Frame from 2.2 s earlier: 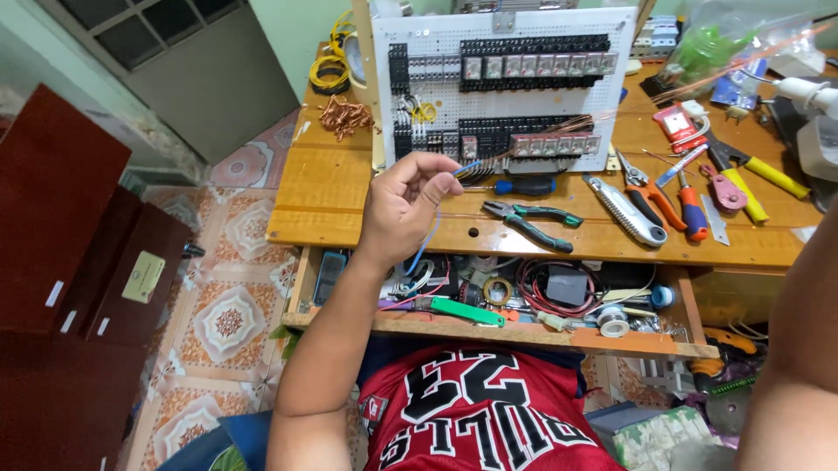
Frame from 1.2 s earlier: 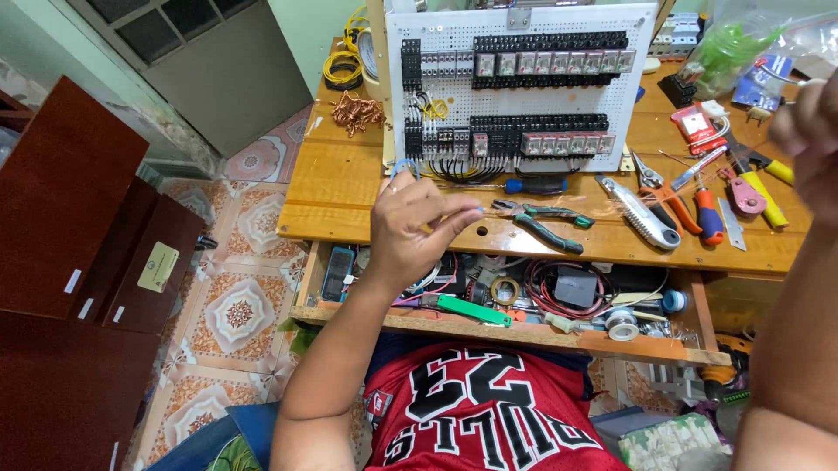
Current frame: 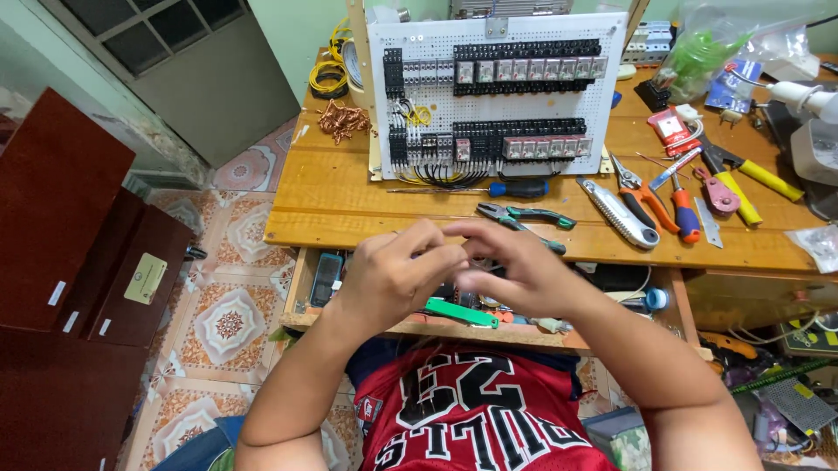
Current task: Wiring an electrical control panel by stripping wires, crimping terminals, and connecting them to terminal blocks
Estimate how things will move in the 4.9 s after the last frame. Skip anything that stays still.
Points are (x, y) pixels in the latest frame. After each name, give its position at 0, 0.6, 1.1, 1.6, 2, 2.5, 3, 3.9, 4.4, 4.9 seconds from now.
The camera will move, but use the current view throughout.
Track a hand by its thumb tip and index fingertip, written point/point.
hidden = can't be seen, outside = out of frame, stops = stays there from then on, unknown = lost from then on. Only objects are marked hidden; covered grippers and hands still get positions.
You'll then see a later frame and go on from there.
blue wire with exposed copper strands: (396, 260) (392, 264) (376, 254) (448, 281) (449, 284) (452, 284) (449, 284) (452, 301) (474, 294) (400, 255)
left hand: (459, 259)/(462, 260) (392, 263)/(394, 262) (403, 247)/(403, 247) (468, 230)/(466, 234) (465, 224)/(467, 220) (472, 220)/(476, 226) (473, 235)/(476, 236) (466, 260)/(476, 288) (469, 256)/(469, 259) (385, 216)/(379, 213)
right hand: (457, 284)/(442, 228) (476, 244)/(470, 247) (576, 229)/(566, 203) (467, 240)/(459, 234) (476, 226)/(469, 211) (478, 231)/(473, 234) (474, 233)/(469, 242) (450, 196)/(455, 201) (448, 220)/(453, 230) (505, 175)/(506, 151)

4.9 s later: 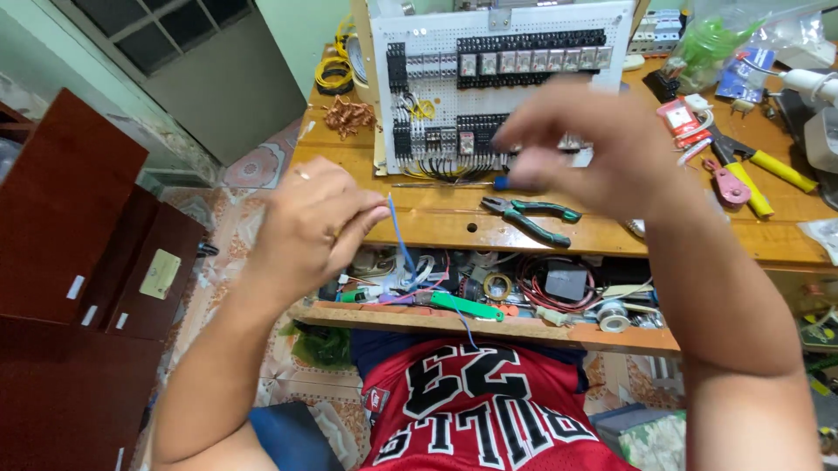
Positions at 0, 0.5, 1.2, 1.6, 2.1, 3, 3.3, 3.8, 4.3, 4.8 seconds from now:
blue wire with exposed copper strands: (402, 246) (405, 249) (432, 255) (462, 247) (440, 237) (433, 291) (436, 281) (449, 254) (451, 254) (452, 245)
green and black pliers: (522, 215) (522, 215) (522, 215) (522, 215) (522, 215) (522, 215) (522, 215) (522, 215) (508, 205) (476, 190)
left hand: (387, 207)/(382, 205) (422, 211)/(427, 222) (440, 215)/(438, 219) (352, 224)/(355, 232) (274, 245)/(276, 249) (452, 216)/(445, 211) (446, 213)/(443, 209) (438, 203)/(446, 211) (428, 201)/(439, 205) (447, 193)/(451, 189)
right hand: (506, 166)/(506, 141) (443, 211)/(439, 203) (445, 221)/(442, 210) (472, 209)/(472, 201) (448, 205)/(443, 199) (448, 215)/(446, 209) (449, 208)/(449, 204) (502, 211)/(502, 204) (532, 233)/(540, 218) (522, 207)/(526, 214)

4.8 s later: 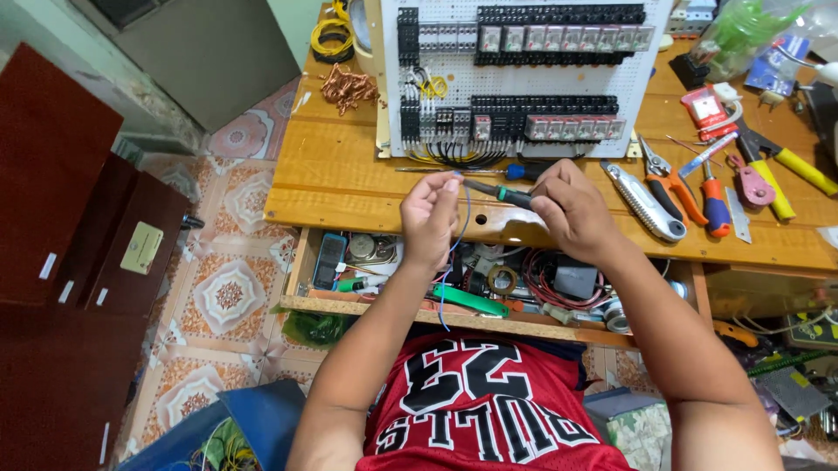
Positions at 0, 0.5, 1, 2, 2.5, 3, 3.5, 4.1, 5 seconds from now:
blue wire with exposed copper strands: (458, 238) (444, 290) (459, 247) (525, 238) (471, 278) (463, 269) (405, 242) (312, 247) (310, 218)
green and black pliers: (507, 195) (520, 180) (531, 181) (581, 139) (553, 177) (517, 201) (531, 191) (540, 183) (539, 192)
left hand: (455, 182)/(460, 176) (475, 180)/(477, 171) (480, 179)/(487, 182) (551, 259)/(541, 282) (491, 188)/(513, 173) (484, 186)/(483, 179) (393, 162)/(392, 164) (298, 156)/(301, 152) (290, 160)/(286, 135)
right hand: (536, 199)/(538, 207) (521, 214)/(541, 198) (531, 208)/(547, 197) (579, 160)/(581, 174) (563, 190)/(559, 209) (524, 212)/(527, 222) (532, 204)/(540, 208) (545, 195)/(565, 201) (540, 207)/(560, 205)

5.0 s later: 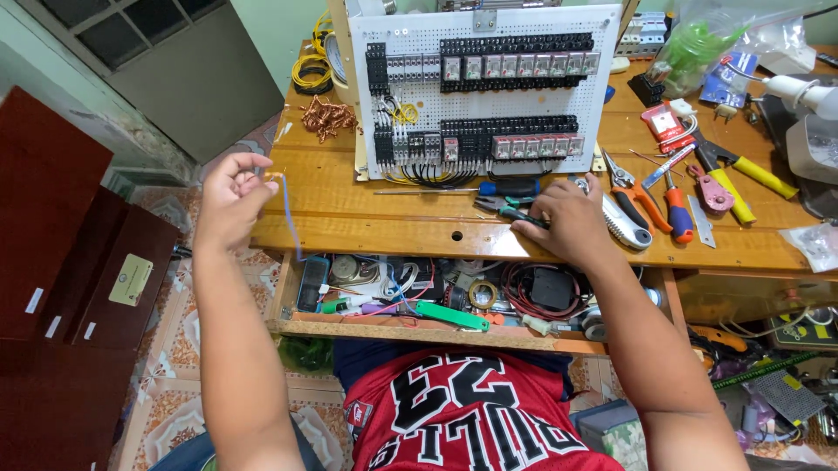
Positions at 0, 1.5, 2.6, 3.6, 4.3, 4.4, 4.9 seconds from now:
blue wire with exposed copper strands: (295, 242) (475, 356) (532, 244) (521, 287) (511, 232) stops
green and black pliers: (511, 208) (536, 215) (536, 215) (536, 215) (518, 215) (525, 214) (523, 204)
left hand: (274, 187)/(270, 164) (440, 222)/(441, 226) (439, 228)/(446, 231) (437, 228)/(448, 222) (430, 212)/(440, 207) (427, 211)/(437, 207) (449, 202)/(459, 199)
right hand: (518, 223)/(537, 220) (457, 221)/(453, 223) (447, 231)/(443, 225) (468, 222)/(459, 218) (527, 230)/(536, 216) (537, 225)/(546, 212) (532, 209)/(529, 218)

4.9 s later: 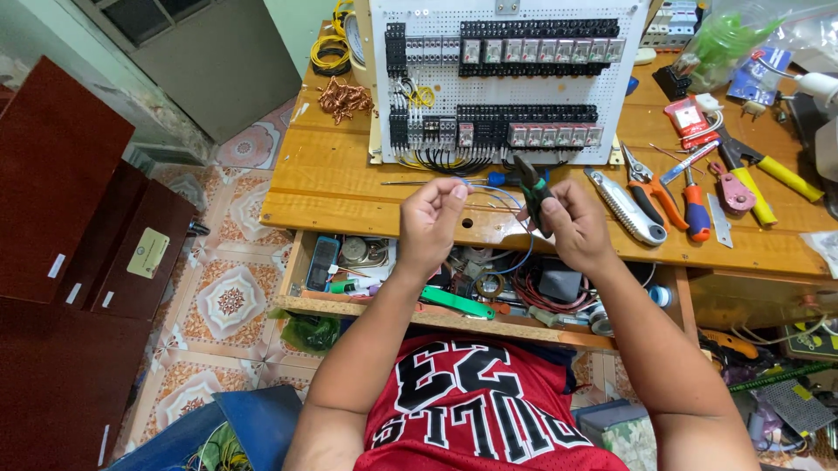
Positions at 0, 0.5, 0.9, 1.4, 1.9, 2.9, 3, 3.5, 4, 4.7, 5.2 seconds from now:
blue wire with exposed copper strands: (521, 216) (532, 237) (525, 261) (524, 259) (516, 266) (537, 218) (537, 261) (543, 253) (544, 250) (544, 258) (534, 274)
left hand: (461, 186)/(471, 184) (499, 180)/(510, 174) (502, 179)/(514, 176) (528, 195)/(503, 191) (526, 191)/(508, 197) (504, 166)/(515, 159) (499, 171)/(511, 169) (499, 172)/(512, 173) (498, 171)/(513, 170) (533, 194)/(502, 191) (539, 182)/(493, 198)

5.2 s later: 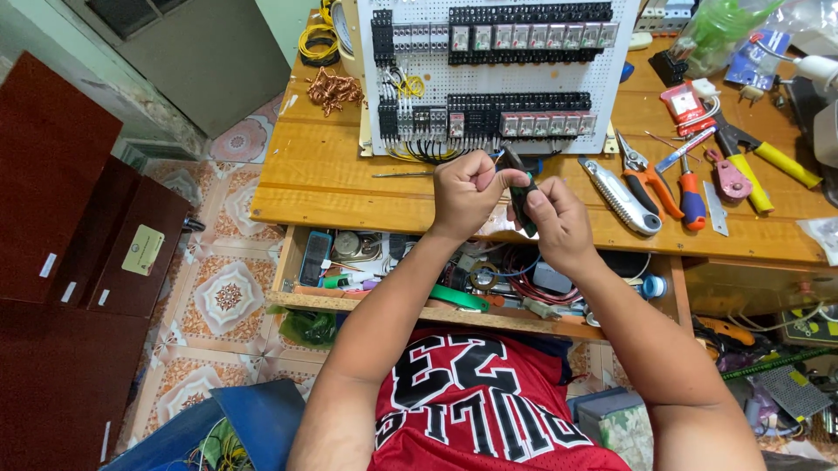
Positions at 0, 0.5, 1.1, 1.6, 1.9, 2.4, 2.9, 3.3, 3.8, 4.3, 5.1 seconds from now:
blue wire with exposed copper strands: (526, 268) (521, 254) (547, 204) (546, 210) (514, 204) (508, 192) (504, 175) (497, 176) (445, 191) (457, 194) (338, 207)
green and black pliers: (522, 182) (517, 176) (569, 158) (569, 145) (536, 163) (533, 172) (525, 166) (515, 161) (484, 125) (478, 44) (407, 94)
left hand: (530, 174)/(484, 191) (531, 175)/(488, 205) (466, 181)/(481, 192) (509, 329)/(556, 372) (386, 264)/(472, 270) (482, 179)/(486, 186) (506, 201)/(524, 208) (505, 214)/(522, 219) (477, 217)/(496, 222) (504, 292)/(506, 291) (301, 267)/(323, 257)
right hand: (522, 191)/(520, 209) (522, 187)/(518, 206) (572, 175)/(567, 184) (572, 162)/(566, 174) (539, 181)/(532, 191) (538, 187)/(548, 196) (531, 181)/(541, 193) (523, 174)/(530, 187) (490, 140)/(500, 157) (485, 53)/(478, 79) (407, 113)/(426, 120)

